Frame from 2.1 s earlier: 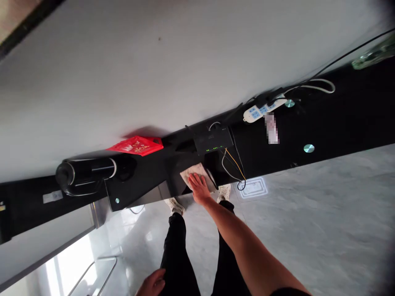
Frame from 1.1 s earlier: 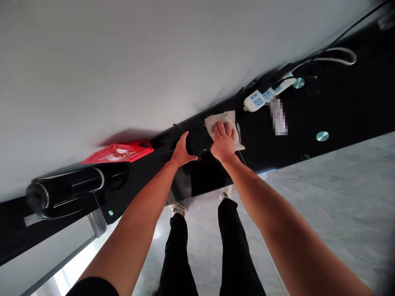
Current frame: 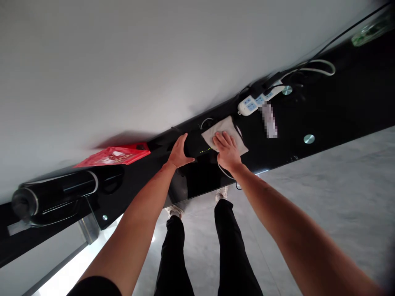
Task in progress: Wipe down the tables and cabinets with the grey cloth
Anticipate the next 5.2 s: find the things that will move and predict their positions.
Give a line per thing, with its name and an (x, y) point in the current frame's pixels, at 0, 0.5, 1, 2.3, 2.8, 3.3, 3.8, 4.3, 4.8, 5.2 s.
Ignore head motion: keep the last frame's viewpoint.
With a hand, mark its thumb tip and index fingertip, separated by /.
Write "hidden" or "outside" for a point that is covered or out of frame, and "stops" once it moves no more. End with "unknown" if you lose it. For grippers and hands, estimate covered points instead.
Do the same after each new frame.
grey cloth: (225, 137) (224, 132) (218, 132) (245, 140) (224, 148) (232, 189) (203, 176) (181, 186) (172, 161) (133, 193)
left hand: (196, 160)/(186, 134) (194, 160)/(188, 134) (193, 159)/(186, 132) (205, 146)/(210, 125) (231, 98)/(236, 97) (175, 233)/(184, 220) (146, 292)/(153, 274) outside/(161, 278) (147, 295)/(154, 278) outside/(145, 284)
right hand: (217, 152)/(210, 139) (215, 146)/(210, 129) (209, 145)/(206, 127) (247, 155)/(257, 135) (215, 155)/(213, 141) (253, 193)/(248, 183) (192, 184)/(191, 171) (170, 190)/(169, 177) (163, 165)/(163, 152) (121, 198)/(123, 187)

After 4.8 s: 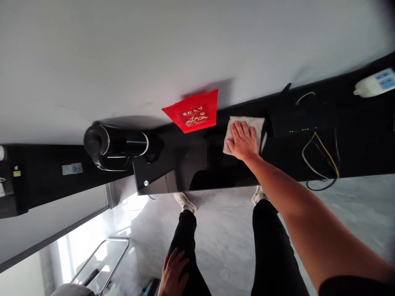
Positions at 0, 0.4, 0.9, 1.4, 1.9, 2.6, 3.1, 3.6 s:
grey cloth: (244, 136) (185, 163) (237, 160) (231, 157) (143, 179) (276, 173) (239, 122) (166, 165)
left hand: (185, 276)/(191, 260) (172, 279)/(179, 262) (176, 289)/(185, 274) (151, 279)/(158, 268) (151, 281)/(159, 270) (160, 277)/(169, 270) (161, 277)/(170, 267) (152, 279)/(161, 266)
right hand: (229, 140)/(233, 125) (172, 166)/(175, 155) (219, 165)/(225, 151) (216, 153)/(228, 143) (131, 191)/(137, 181) (257, 173)/(273, 163) (224, 124)/(232, 111) (157, 173)/(158, 160)

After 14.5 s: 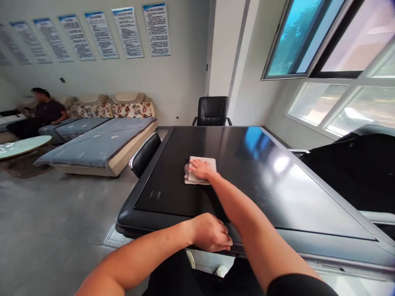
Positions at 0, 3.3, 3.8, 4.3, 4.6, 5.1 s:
grey cloth: (201, 170) (165, 158) (189, 148) (292, 160) (310, 176) (259, 167)
right hand: (190, 168)/(190, 162) (153, 162)/(156, 154) (179, 149)/(182, 143) (276, 152)/(286, 152) (295, 165)/(305, 166) unknown

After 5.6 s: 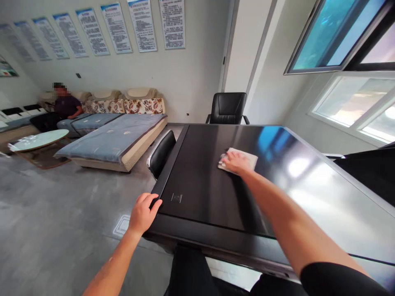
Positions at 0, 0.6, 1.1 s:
grey cloth: (238, 162) (237, 174) (381, 217)
right hand: (211, 160)/(215, 154) (222, 175)/(222, 164) (356, 199)/(365, 197)

